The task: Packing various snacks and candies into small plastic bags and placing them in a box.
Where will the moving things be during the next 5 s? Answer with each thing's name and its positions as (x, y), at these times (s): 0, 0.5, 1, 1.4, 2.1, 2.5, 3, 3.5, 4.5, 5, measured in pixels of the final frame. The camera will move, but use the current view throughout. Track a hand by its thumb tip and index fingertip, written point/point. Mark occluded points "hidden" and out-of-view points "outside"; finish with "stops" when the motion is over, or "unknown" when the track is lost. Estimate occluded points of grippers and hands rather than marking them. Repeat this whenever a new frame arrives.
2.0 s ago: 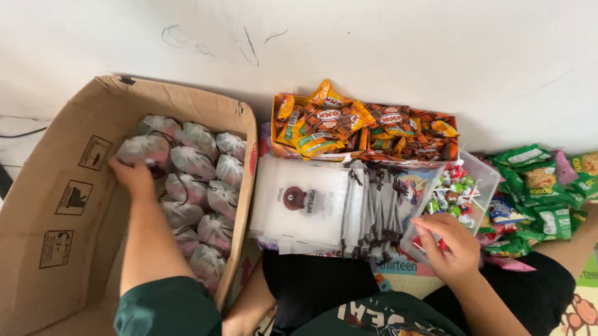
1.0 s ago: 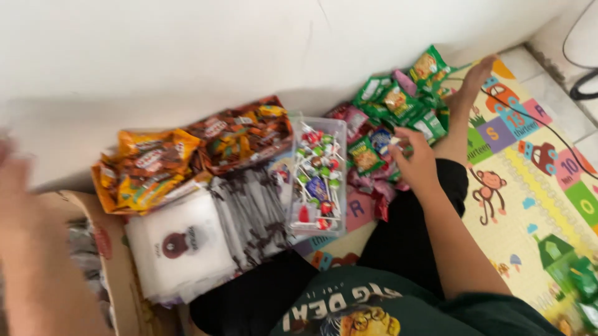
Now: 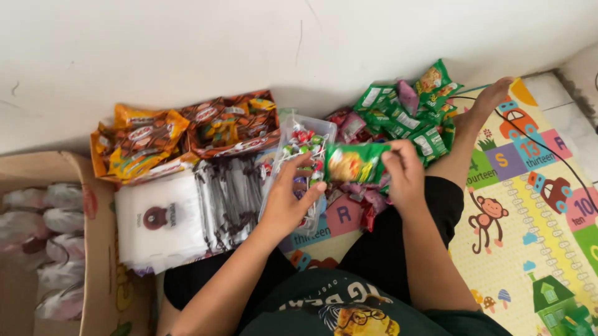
green Garuda Rosta packet: (357, 163) (312, 203) (309, 213) (317, 213) (306, 131) (291, 120) stops
red Hello Panda packet: (368, 218) (368, 218) (368, 218) (368, 218) (368, 218) (365, 211) (361, 200) (355, 186) (305, 193) (300, 144)
left hand: (320, 185)/(311, 160) (276, 194)/(282, 199) (273, 212)/(285, 221) (296, 221)/(281, 193) (300, 220)/(288, 189) (312, 243)/(309, 203) (312, 227)/(304, 195) (324, 224)/(315, 186) (295, 213)/(279, 180) (249, 195)/(238, 173)
right hand: (387, 153)/(385, 153) (350, 180)/(346, 180) (370, 232)/(347, 182) (312, 226)/(328, 191) (306, 140)/(330, 108) (317, 129)/(336, 105) (362, 214)/(365, 197) (366, 192)/(379, 156) (321, 197)/(323, 175) (307, 149)/(309, 131)

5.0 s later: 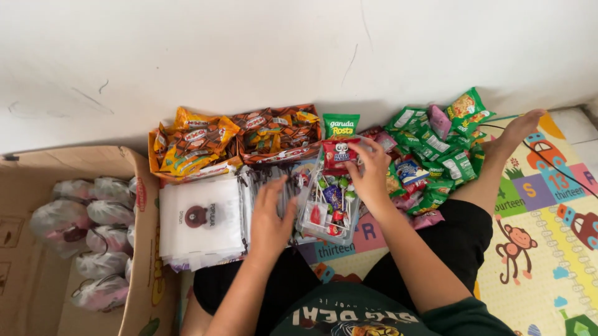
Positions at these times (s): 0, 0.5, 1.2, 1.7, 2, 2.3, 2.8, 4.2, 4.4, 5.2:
green Garuda Rosta packet: (341, 128) (341, 128) (341, 128) (341, 128) (341, 128) (341, 128) (341, 128) (348, 126) (392, 128) (335, 182)
brown and orange snack packet: (195, 138) (198, 135) (348, 216) (351, 173) (338, 168) (339, 170) (339, 170) hidden hidden hidden
frosted drawstring bag with bear print: (198, 217) (198, 217) (198, 217) (198, 217) (198, 217) (199, 215) (280, 203) (313, 185) (313, 185) (333, 189)
left hand: (294, 199)/(286, 176) (199, 151)/(182, 129) (341, 231)/(333, 202) (289, 204)/(276, 185) (240, 208)/(227, 200) (242, 206)/(240, 197) (315, 211)/(303, 189) (315, 203)/(324, 173) (317, 201)/(327, 171) (363, 228)/(379, 202)
right hand: (345, 161)/(350, 143) (367, 193)/(370, 181) (343, 221)/(344, 204) (354, 179)/(357, 167) (341, 171)/(343, 163) (344, 175)/(347, 160) (321, 210)/(326, 188) (346, 129)/(354, 115) (397, 128)/(426, 108) (365, 215)/(359, 217)

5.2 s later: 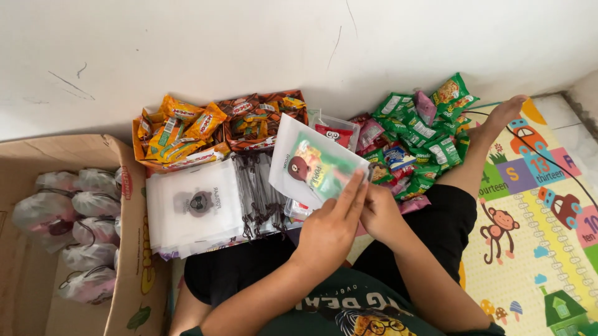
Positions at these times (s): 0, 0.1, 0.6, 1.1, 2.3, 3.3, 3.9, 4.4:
green Garuda Rosta packet: (320, 166) (317, 163) (314, 159) (310, 176) (270, 157) (295, 172) (302, 170) (304, 166)
red Hello Panda packet: (335, 135) (335, 135) (335, 135) (335, 135) (389, 129) (333, 180) (309, 193) (310, 194)
frosted drawstring bag with bear print: (316, 168) (317, 168) (334, 180) (331, 191) (299, 158) (318, 183) stops
left hand: (347, 208)/(362, 181) (348, 214)/(369, 186) (332, 209)/(319, 190) (315, 207)/(307, 178) (286, 172)/(274, 161) (311, 218)/(299, 176) (319, 213)/(301, 174) (312, 215)/(299, 174)
right hand: (351, 198)/(345, 200) (349, 198)/(340, 190) (344, 193)/(339, 183) (341, 194)/(335, 180) (392, 140)/(406, 121) (357, 180)/(355, 165) (345, 195)/(341, 186) (351, 208)/(346, 184)

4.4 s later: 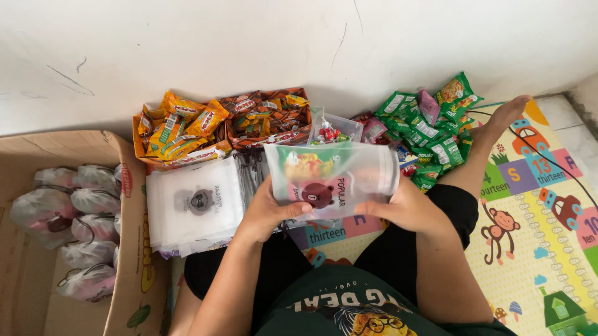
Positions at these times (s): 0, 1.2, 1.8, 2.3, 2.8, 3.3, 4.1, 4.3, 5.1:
green Garuda Rosta packet: (309, 165) (244, 153) (255, 157) (276, 157) (289, 159) (307, 152) (299, 170) (310, 165) (339, 177)
red Hello Panda packet: (316, 194) (260, 190) (262, 196) (286, 194) (298, 194) (299, 188) (301, 197) (317, 198) hidden
brown and orange snack packet: hidden hidden (388, 158) (370, 194) (339, 180) hidden hidden hidden hidden
frosted drawstring bag with bear print: (330, 181) (271, 158) (285, 175) (302, 175) (311, 177) (324, 172) (326, 179) (336, 179) (340, 159)
left hand: (317, 215)/(303, 174) (254, 179)/(255, 161) (254, 186)/(270, 160) (288, 188)/(280, 178) (302, 187)/(288, 177) (313, 202)/(300, 167) (311, 211)/(309, 181) (318, 209)/(315, 176) (303, 201)/(292, 157)
right hand: (356, 209)/(351, 185) (358, 159)/(353, 150) (378, 175)/(396, 153) (354, 227)/(350, 190) (332, 202)/(344, 194) (346, 184)/(352, 172) (365, 175)/(357, 176) (370, 159)/(369, 162) (338, 197)/(348, 166)

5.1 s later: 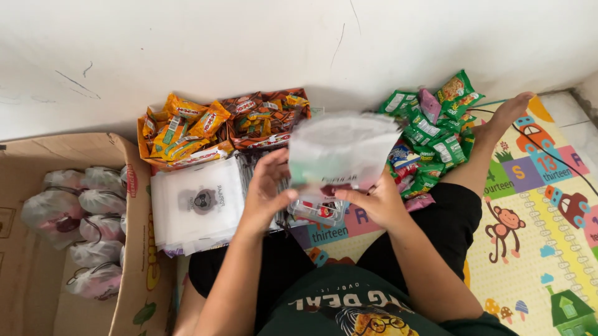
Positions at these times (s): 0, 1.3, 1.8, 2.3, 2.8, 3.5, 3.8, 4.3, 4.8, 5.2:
green Garuda Rosta packet: (338, 175) (282, 178) (282, 184) (305, 202) (295, 195) hidden hidden hidden hidden (314, 180)
red Hello Panda packet: hidden hidden (320, 188) hidden hidden hidden hidden hidden (331, 192) (350, 173)
frosted drawstring bag with bear print: (339, 157) (308, 204) (301, 160) (337, 191) (332, 179) (324, 186) (323, 183) (315, 190) (327, 171) (327, 177)
red lollipop in clear wrapper: hidden hidden hidden (344, 182) (323, 185) hidden hidden hidden hidden hidden
left hand: (302, 198)/(292, 155) (262, 176)/(277, 163) (310, 201)/(290, 179) (318, 218)/(313, 182) (319, 222)/(311, 190) (308, 175)/(307, 163) (258, 167)/(272, 166) (261, 177)/(264, 152) (333, 193)/(298, 145) (276, 175)/(301, 168)
right hand: (338, 194)/(347, 163) (321, 183)/(322, 174) (355, 182)/(347, 178) (386, 173)/(381, 179) (379, 187)/(384, 143) (360, 163)/(352, 159) (407, 144)/(385, 141) (326, 184)/(324, 157) (364, 136)/(358, 120) (346, 184)/(341, 160)

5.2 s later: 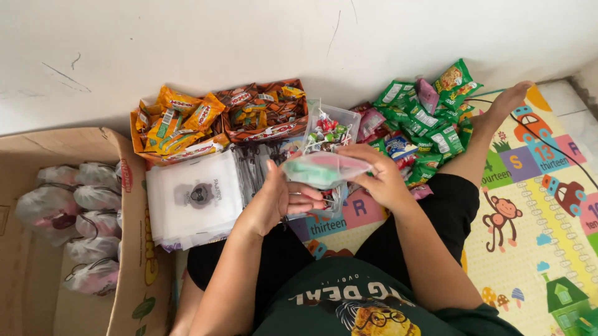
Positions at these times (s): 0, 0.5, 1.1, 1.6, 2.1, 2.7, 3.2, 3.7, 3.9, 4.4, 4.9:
green Garuda Rosta packet: (312, 172) (324, 172) (325, 179) (318, 179) (324, 176) hidden hidden (292, 174) (309, 157) hidden hidden
red Hello Panda packet: (349, 164) hidden hidden hidden hidden hidden hidden (335, 170) (347, 162) (332, 184) (311, 190)
frosted drawstring bag with bear print: (325, 169) (327, 169) (327, 173) (324, 174) (325, 173) (324, 173) (329, 174) (324, 165) (335, 155) (322, 170) (308, 176)
left hand: (273, 167)/(298, 160) (302, 175)/(304, 171) (296, 171)/(290, 175) (316, 174)/(313, 165) (318, 170)/(315, 167) (313, 175)/(312, 155) (316, 172)/(316, 171) (327, 191)/(329, 194) (343, 207)/(337, 197) (329, 200)/(305, 162) (322, 203)/(290, 158)
right hand: (344, 176)/(339, 151) (352, 172)/(356, 168) (357, 173)/(369, 173) (351, 168)/(355, 152) (339, 164)/(339, 162) (346, 164)/(347, 163) (347, 168)/(345, 166) (368, 143)/(344, 135) (345, 156)/(362, 118) (336, 201)/(349, 132) (331, 175)/(333, 140)

